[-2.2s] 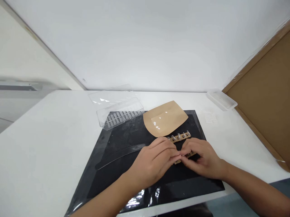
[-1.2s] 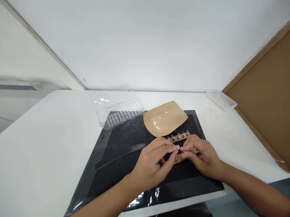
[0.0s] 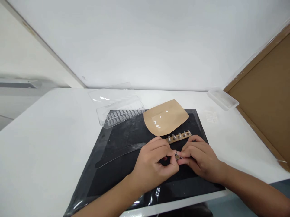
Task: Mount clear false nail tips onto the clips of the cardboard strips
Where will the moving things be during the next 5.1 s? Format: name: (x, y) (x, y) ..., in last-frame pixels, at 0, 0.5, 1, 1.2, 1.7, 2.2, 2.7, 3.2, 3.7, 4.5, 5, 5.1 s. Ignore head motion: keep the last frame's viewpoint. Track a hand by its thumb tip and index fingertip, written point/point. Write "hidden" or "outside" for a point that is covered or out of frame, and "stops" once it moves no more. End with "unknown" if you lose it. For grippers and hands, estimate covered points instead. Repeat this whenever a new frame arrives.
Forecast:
small metal nail clip: (178, 156) (180, 154) (181, 154) (182, 155) (181, 153) (182, 156) (184, 153) (196, 136) (197, 148) (196, 151) stops
left hand: (173, 151)/(174, 160) (176, 154)/(179, 158) (178, 156)/(181, 154) (179, 153)/(181, 155) (178, 154)/(180, 155) (181, 153)/(180, 157) (156, 123)/(158, 124) (170, 144)/(173, 139) (181, 167)/(179, 153) (176, 161)/(175, 159) stops
right hand: (180, 157)/(181, 159) (180, 159)/(182, 157) (182, 156)/(183, 156) (182, 157)/(183, 157) (182, 154)/(180, 152) (182, 156)/(181, 158) (185, 152)/(183, 155) (194, 136)/(194, 137) (195, 150)/(196, 150) (195, 153)/(198, 153) (195, 155)/(197, 151) (197, 154)/(198, 150)

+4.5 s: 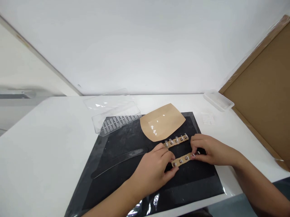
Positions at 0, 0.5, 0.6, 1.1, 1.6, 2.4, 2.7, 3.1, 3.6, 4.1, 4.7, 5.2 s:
small metal nail clip: (198, 153) (198, 153) (197, 153) (196, 144) (188, 161) (185, 168) (185, 167) (184, 164) (180, 166) (180, 165) (181, 165) (182, 163)
left hand: (174, 166)/(173, 164) (174, 166)/(173, 163) (174, 166)/(173, 163) (173, 167)/(174, 163) (178, 164)/(181, 156) (181, 168)/(185, 168) (180, 167)/(185, 168) (179, 166)/(187, 163) (178, 166)/(180, 170) (177, 168)/(179, 169) (180, 168)/(181, 167) (181, 166)/(183, 164)
right hand: (193, 157)/(196, 157) (193, 159)/(195, 155) (194, 158)/(196, 153) (195, 145)/(197, 147) (189, 163)/(187, 165) (185, 171)/(185, 173) (184, 171)/(185, 172) (185, 166)/(187, 169) (182, 169)/(181, 169) (182, 170)/(183, 171) (183, 169)/(181, 168) (184, 166)/(185, 163)

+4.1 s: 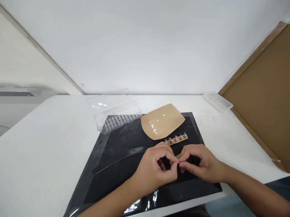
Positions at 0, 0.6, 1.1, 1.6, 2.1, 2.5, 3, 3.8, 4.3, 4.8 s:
left hand: (176, 164)/(178, 165) (178, 164)/(180, 163) (179, 163)/(181, 160) (179, 162)/(182, 160) (176, 161)/(181, 161) (176, 160)/(179, 161) (176, 165)/(173, 166) (182, 167)/(176, 164) (184, 167)/(179, 163) (183, 159)/(182, 164)
right hand: (180, 166)/(181, 167) (181, 165)/(180, 164) (183, 162)/(183, 160) (182, 169)/(185, 164) (183, 163)/(185, 164) (184, 164)/(181, 166) (182, 167)/(179, 169) (182, 165)/(184, 167) (184, 165)/(186, 168) (183, 164)/(185, 165)

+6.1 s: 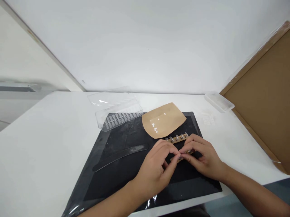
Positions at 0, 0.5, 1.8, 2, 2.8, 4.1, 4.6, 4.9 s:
small metal nail clip: (182, 155) (181, 156) (181, 154) (182, 153) (201, 134) (196, 148) (195, 148) (194, 150)
left hand: (178, 157)/(180, 159) (180, 154)/(181, 158) (178, 157)/(180, 159) (177, 156)/(180, 159) (161, 134)/(162, 137) (178, 167)/(174, 155) (174, 162)/(169, 161) (171, 160)/(165, 160)
right hand: (182, 154)/(181, 153) (182, 155)/(184, 158) (182, 155)/(182, 155) (182, 155)/(183, 155) (200, 136)/(200, 136) (197, 148)/(196, 151) (198, 149)/(197, 150) (194, 152)/(194, 150)

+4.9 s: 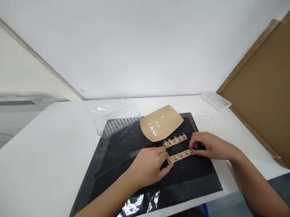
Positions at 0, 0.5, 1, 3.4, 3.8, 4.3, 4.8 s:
cardboard strip with clips: (181, 156) (173, 158) stops
small metal nail clip: (187, 153) (180, 155) stops
small metal nail clip: (192, 151) (185, 154) stops
black curved nail file: (119, 162) (123, 159) (125, 159) (146, 128) (145, 128) (150, 130) (152, 134)
left hand: (170, 162)/(164, 162) (126, 170)/(122, 158) (122, 168)/(121, 161) (141, 134)/(141, 130) (140, 133)/(141, 130) (144, 136)/(146, 132) (147, 139)/(149, 136)
right hand: (192, 153)/(192, 151) (188, 158)/(185, 154) (193, 150)/(189, 146) unknown

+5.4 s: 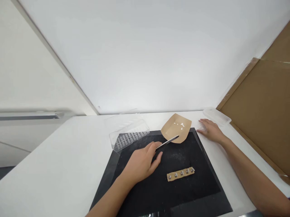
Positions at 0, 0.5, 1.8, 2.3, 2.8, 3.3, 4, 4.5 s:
black curved nail file: (164, 144) (164, 136) (159, 144) (148, 168) (135, 169) stops
brown paper tray: (176, 128) (177, 128) (171, 133) stops
clear false nail tip rack: (208, 133) (208, 134) (192, 148) (191, 149) (187, 154) (184, 153) (183, 157) (182, 158)
left hand: (159, 153)/(162, 145) (167, 148)/(170, 138) (154, 149)/(157, 143) (144, 161)/(150, 161) (172, 163)/(177, 154) (174, 163)/(175, 158) (175, 165)/(173, 160) (173, 166)/(172, 162)
right hand: (199, 129)/(200, 121) (200, 127)/(200, 125) (194, 141)/(189, 142) (194, 144)/(189, 145) (190, 147)/(185, 148) (187, 148)/(182, 148) (186, 153)/(183, 152) (184, 157)/(180, 156)

